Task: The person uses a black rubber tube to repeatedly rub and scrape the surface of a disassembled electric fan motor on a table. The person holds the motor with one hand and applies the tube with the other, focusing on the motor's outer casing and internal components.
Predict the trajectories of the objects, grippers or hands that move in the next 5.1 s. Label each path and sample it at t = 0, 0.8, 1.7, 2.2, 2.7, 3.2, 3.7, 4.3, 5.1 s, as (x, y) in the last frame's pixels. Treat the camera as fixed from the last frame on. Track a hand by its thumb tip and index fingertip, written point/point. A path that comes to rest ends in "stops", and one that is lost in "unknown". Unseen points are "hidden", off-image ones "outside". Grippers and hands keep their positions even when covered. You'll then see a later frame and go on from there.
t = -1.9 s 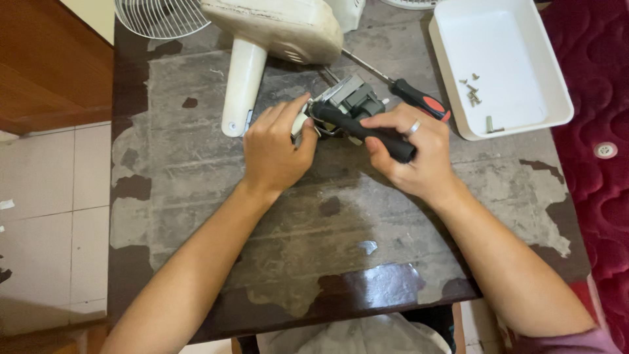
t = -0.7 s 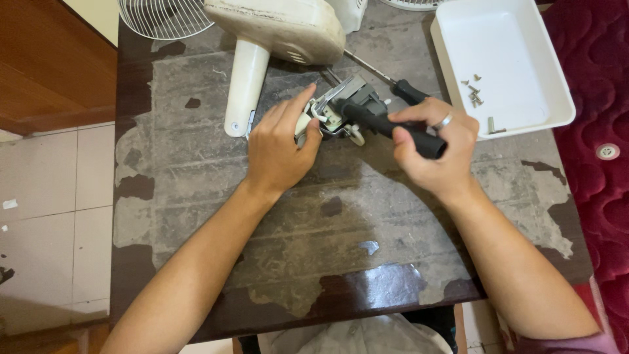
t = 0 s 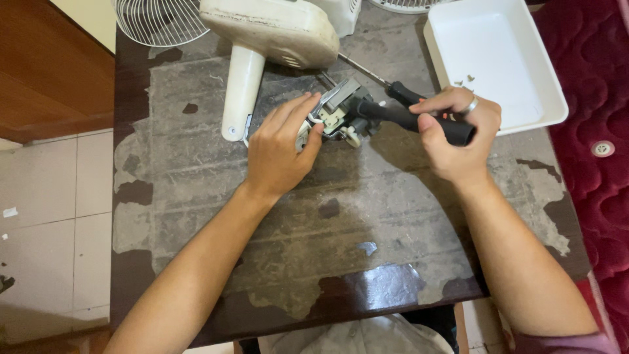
black rubber tube: (413, 119) (389, 125) (366, 128) (365, 133) (383, 128) (373, 132) (365, 131) (381, 130) (409, 136)
right hand: (419, 118)/(421, 118) (398, 124)/(398, 117) (371, 135)/(379, 121) (373, 144)/(374, 127) (390, 130)/(395, 122) (384, 138)/(385, 128) (372, 137)/(377, 125) (392, 133)/(395, 124) (423, 128)/(425, 129)

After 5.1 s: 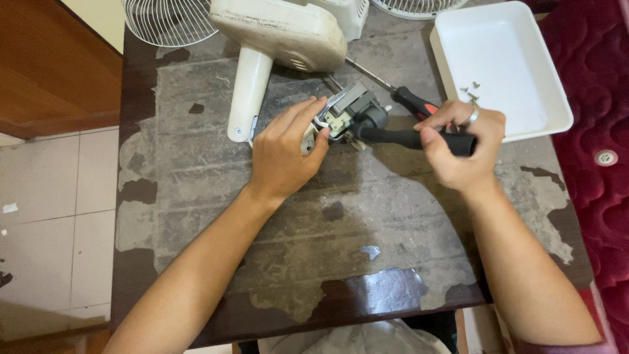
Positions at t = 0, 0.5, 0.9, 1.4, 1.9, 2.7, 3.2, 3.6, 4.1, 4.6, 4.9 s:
black rubber tube: (413, 139) (426, 119) (435, 118) (440, 110) (437, 105) (430, 102) (387, 142) (394, 119) (415, 108) (426, 103) (421, 136)
right hand: (428, 131)/(429, 132) (442, 114)/(444, 121) (450, 110)/(452, 121) (460, 94)/(454, 106) (456, 91)/(457, 102) (445, 90)/(444, 99) (394, 150)/(406, 136) (402, 121)/(419, 111) (427, 105)/(444, 99) (472, 83)/(461, 88) (441, 95)/(420, 107)

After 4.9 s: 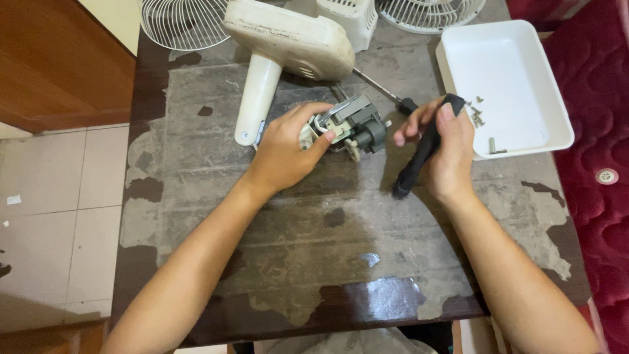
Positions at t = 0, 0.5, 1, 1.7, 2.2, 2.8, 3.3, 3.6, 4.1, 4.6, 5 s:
black rubber tube: (428, 146) (400, 148) (419, 146) (446, 89) (406, 144) (401, 146) (415, 144) (413, 142) (429, 130) (433, 116) (436, 109)
grey electric fan motor: (344, 127) (348, 126) (348, 120) (337, 108) (345, 118) (344, 115) stops
left hand: (334, 133)/(332, 107) (339, 140)/(329, 97) (350, 151)/(339, 108) (332, 128)/(319, 105) (338, 138)/(329, 109) stops
right hand: (448, 106)/(427, 117) (365, 150)/(381, 115) (415, 104)/(401, 105) (453, 92)/(483, 67) (397, 164)/(431, 136) (388, 163)/(422, 138) (403, 145)/(438, 128) (398, 151)/(436, 131) (419, 141)/(458, 123) (430, 121)/(462, 112) (443, 112)/(470, 102)

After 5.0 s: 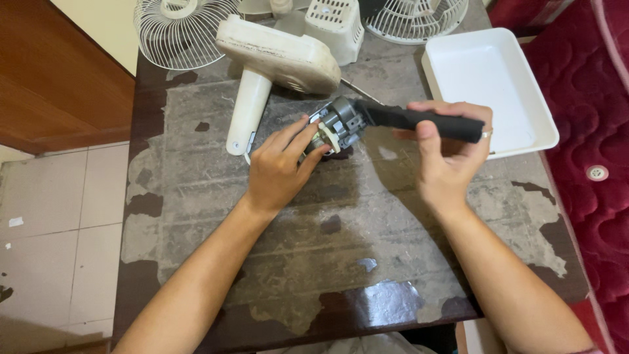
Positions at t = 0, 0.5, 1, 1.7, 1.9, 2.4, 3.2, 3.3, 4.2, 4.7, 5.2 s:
black rubber tube: (419, 120) (427, 117) (428, 118) (389, 166) (386, 166) (388, 162) (383, 160) (390, 164) (406, 142) (414, 130) (428, 115)
right hand: (425, 122)/(450, 112) (444, 107)/(453, 101) (446, 112)/(457, 102) (376, 170)/(398, 155) (371, 174)/(395, 158) (375, 169)/(398, 151) (370, 170)/(399, 151) (373, 169)/(401, 151) (395, 151)/(427, 134) (415, 139)/(442, 123) (444, 108)/(452, 103)

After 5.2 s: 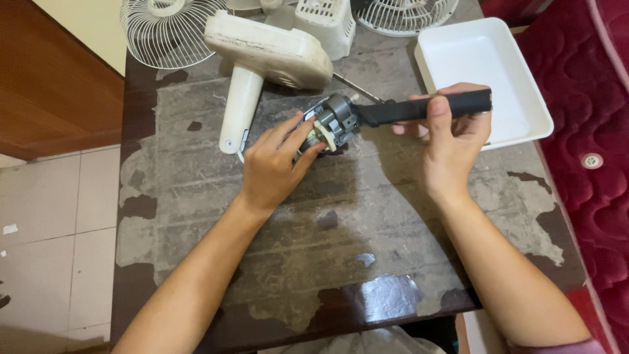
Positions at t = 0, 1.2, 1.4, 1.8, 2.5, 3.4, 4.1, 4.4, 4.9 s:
black rubber tube: (423, 108) (430, 112) (414, 125) (372, 162) (373, 158) (384, 166) (355, 180) (345, 179) (362, 170)
grey electric fan motor: (328, 124) (331, 126) (327, 127) (328, 124) (330, 122) (329, 124) (324, 121) (316, 116) (314, 113)
left hand: (323, 145)/(310, 119) (326, 148)/(313, 120) (324, 148)/(312, 120) (322, 148)/(310, 121) (323, 147)/(310, 119) (323, 149)/(311, 121) (311, 144)/(305, 118) (305, 136)/(296, 114) (306, 132)/(295, 114)
right hand: (438, 101)/(446, 96) (452, 99)/(454, 97) (419, 128)/(435, 113) (355, 176)/(383, 153) (360, 173)/(385, 150) (363, 176)/(384, 155) (336, 195)/(356, 172) (330, 194)/(348, 176) (345, 186)/(371, 166)

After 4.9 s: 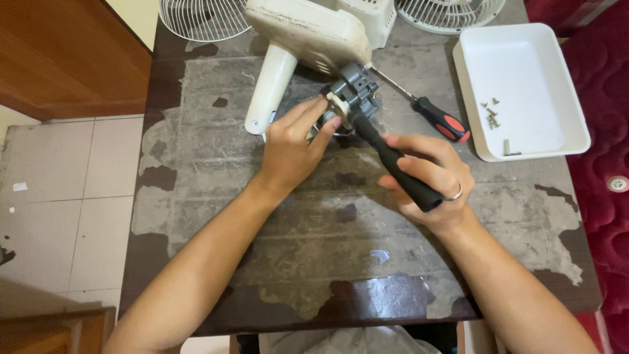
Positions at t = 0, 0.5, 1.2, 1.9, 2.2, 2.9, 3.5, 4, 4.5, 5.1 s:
black rubber tube: (395, 162) (401, 156) (433, 142) (421, 143) (417, 144) (416, 145) (446, 120) (455, 110) (458, 120) (461, 125)
grey electric fan motor: (347, 99) (358, 110) (360, 115) (360, 114) (360, 113) (362, 114) (364, 115) (365, 116) (365, 116) (361, 109)
left hand: (336, 118)/(327, 98) (349, 134)/(339, 107) (352, 140)/(345, 108) (352, 138)/(345, 107) (352, 138)/(345, 107) (353, 138)/(346, 108) (354, 138)/(346, 109) (356, 141)/(349, 108) (356, 142)/(350, 110) (353, 132)/(342, 105)
right hand: (375, 178)/(406, 159) (378, 170)/(410, 153) (419, 156)/(454, 140) (400, 157)/(430, 142) (396, 160)/(429, 142) (394, 160)/(429, 145) (447, 133)/(483, 112) (469, 110)/(516, 100) (460, 122)/(509, 109) (469, 122)/(516, 112)

